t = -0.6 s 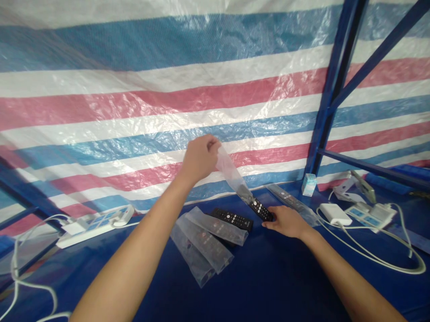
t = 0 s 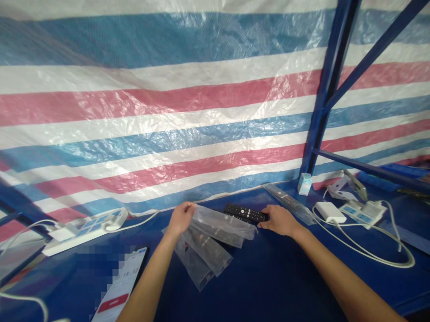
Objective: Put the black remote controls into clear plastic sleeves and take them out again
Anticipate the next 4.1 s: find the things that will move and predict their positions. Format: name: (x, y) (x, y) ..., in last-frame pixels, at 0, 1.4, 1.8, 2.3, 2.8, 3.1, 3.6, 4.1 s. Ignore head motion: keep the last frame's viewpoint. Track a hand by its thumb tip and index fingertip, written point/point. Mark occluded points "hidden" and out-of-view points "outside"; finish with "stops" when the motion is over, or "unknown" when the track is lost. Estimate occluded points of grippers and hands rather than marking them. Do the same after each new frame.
clear plastic sleeve: (223, 223) (233, 221) stops
black remote control: (288, 201) (266, 215) (264, 213) (264, 208) (258, 199) (260, 201) (262, 206) (267, 210)
clear plastic sleeve: (289, 203) (266, 214) (265, 211) (264, 206) (255, 193) (245, 177) (234, 205) (239, 203)
left hand: (196, 205)/(196, 210) (240, 198)/(239, 201) (236, 196)/(238, 195) (237, 186)/(239, 186) (239, 165)/(239, 172) (234, 153)/(235, 157) (211, 185)/(210, 191) (259, 207)/(248, 205)
right hand: (259, 224)/(262, 219) (265, 215)/(269, 212) (268, 205)/(274, 208) (271, 200)/(276, 207) (271, 223)/(272, 210) (267, 219)/(269, 217) (274, 218)/(276, 213) (274, 219)/(278, 214)

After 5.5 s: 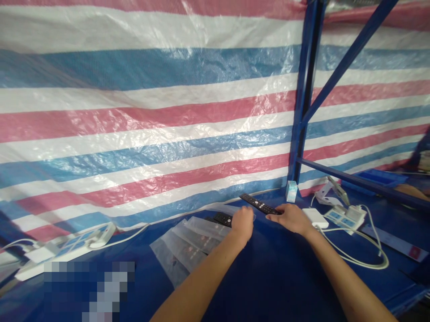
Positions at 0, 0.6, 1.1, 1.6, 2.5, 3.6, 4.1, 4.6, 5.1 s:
black remote control: (259, 206) (272, 215) (268, 218) (264, 220) (267, 223) (250, 219) (247, 217) (269, 205) (270, 205)
clear plastic sleeve: (227, 209) (226, 206) (228, 206) (231, 208) (237, 212) (250, 221) (246, 217) (268, 205) (269, 206)
left hand: (246, 213)/(249, 215) (242, 203)/(241, 205) (243, 211)/(244, 210) unknown
right hand: (267, 214)/(274, 220) (284, 224)/(291, 229) (279, 228)/(286, 231) (270, 228)/(277, 231) (271, 233)/(265, 224) (268, 213)/(265, 222) (256, 228)/(264, 228) (270, 208)/(277, 209) (247, 238)/(248, 231)

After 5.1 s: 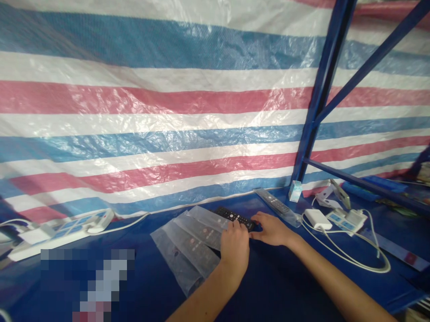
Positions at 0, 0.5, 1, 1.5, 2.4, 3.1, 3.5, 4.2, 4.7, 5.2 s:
black remote control: (236, 219) (254, 214) (276, 210) (277, 221) (256, 218) (244, 214) (241, 214) (265, 204) stops
clear plastic sleeve: (214, 220) (234, 204) (229, 207) (222, 207) (234, 209) (243, 214) (240, 213) (265, 204) stops
black remote control: hidden (221, 222) (221, 222) (221, 222) (221, 222) (221, 222) (221, 222) (221, 222) (226, 225) (250, 219)
left hand: (241, 232)/(241, 232) (242, 215)/(244, 217) (245, 214)/(246, 215) (240, 211)/(241, 213) (254, 217)/(257, 221) (257, 230)/(257, 230) (229, 250)/(229, 251) (225, 251)/(225, 256) (219, 248)/(223, 255) (220, 234)/(221, 240)
right hand: (250, 234)/(251, 227) (260, 223)/(264, 222) (289, 221)/(296, 226) (290, 228)/(295, 232) (261, 226)/(265, 228) (270, 221)/(264, 218) (249, 223)/(255, 223) (243, 220)/(247, 217) (237, 233)/(242, 231) (262, 226)/(269, 228)

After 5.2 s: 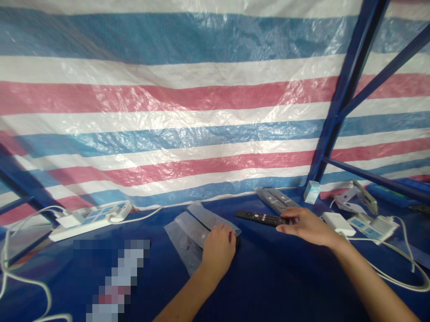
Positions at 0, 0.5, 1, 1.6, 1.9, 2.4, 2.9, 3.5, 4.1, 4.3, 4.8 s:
black remote control: (263, 218) (271, 222) (270, 223) (260, 224) (259, 226) (265, 214) stops
clear plastic sleeve: (212, 220) (214, 211) (216, 210) (212, 211) (220, 213) (215, 212) (222, 213) (237, 218) (240, 217) (236, 216) (229, 217)
left hand: (231, 231)/(232, 237) (236, 219)/(239, 225) (240, 218)/(244, 225) (235, 221)/(238, 222) (243, 222)/(247, 224) (235, 224)/(229, 227) (231, 226)/(232, 230) (247, 237)/(249, 235) (241, 242)/(244, 243) (232, 236)/(235, 237) (231, 239)/(231, 242)
right hand: (276, 226)/(282, 229) (288, 229)/(297, 233) (285, 230)/(290, 232) (270, 233)/(277, 236) (266, 234)/(273, 237) (276, 222)/(281, 224) (271, 222)/(276, 219) (259, 236)/(255, 234) (256, 239)/(255, 236) (270, 218)/(271, 211) (267, 222)/(272, 217)

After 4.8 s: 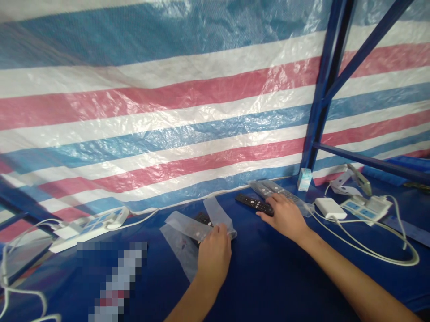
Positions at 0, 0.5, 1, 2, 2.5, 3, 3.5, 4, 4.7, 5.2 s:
black remote control: (255, 205) (256, 206) (256, 206) (258, 207) (266, 219) (261, 225) (250, 223) (237, 214) (235, 214) (256, 203)
clear plastic sleeve: (218, 214) (223, 216) (223, 215) (222, 211) (216, 205) (215, 205) (224, 208) (232, 209) (232, 212) (253, 202)
left hand: (223, 234)/(224, 237) (237, 236)/(241, 237) (238, 234)/(241, 233) (240, 225)/(240, 228) (233, 212)/(234, 216) (232, 215)/(234, 220) (242, 221)/(247, 227) (250, 226)/(257, 234) (214, 241)/(217, 245) (214, 243)/(212, 243)
right hand: (258, 214)/(263, 209) (247, 227)/(247, 229) (248, 229)/(244, 226) (268, 217)/(276, 219) (285, 228)/(296, 228) (277, 236)/(286, 233) (256, 232)/(262, 230) (257, 227)/(262, 227) (242, 227)/(250, 224) (260, 211)/(269, 213)

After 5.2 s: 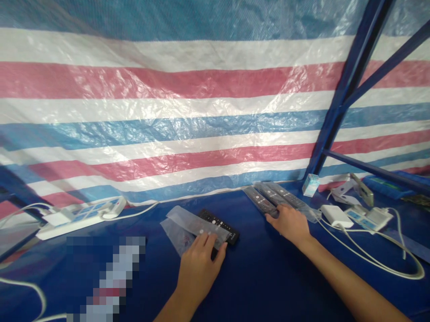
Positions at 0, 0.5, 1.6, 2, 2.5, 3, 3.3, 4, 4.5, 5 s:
black remote control: (219, 226) (216, 227) (257, 213) (274, 224) (270, 228) (259, 226) (254, 227) (250, 229) (250, 222) (250, 221)
clear plastic sleeve: (197, 224) (194, 224) (216, 212) (212, 208) (210, 208) (201, 212) (200, 212) (198, 212) (196, 211) (199, 208)
left hand: (221, 242)/(218, 241) (216, 243)/(213, 243) (226, 228)/(229, 231) (229, 219)/(230, 224) (229, 219)/(230, 226) (229, 220)/(230, 223) (226, 218)/(227, 222) (219, 220)/(222, 220) (216, 219)/(220, 217) (220, 216)/(223, 219)
right hand: (267, 212)/(275, 215) (237, 238)/(239, 226) (265, 223)/(272, 226) (289, 232)/(299, 236) (283, 235)/(291, 238) (271, 237)/(275, 237) (267, 237)/(272, 237) (264, 237)/(267, 235) (260, 230)/(265, 233) (260, 231)/(263, 231)

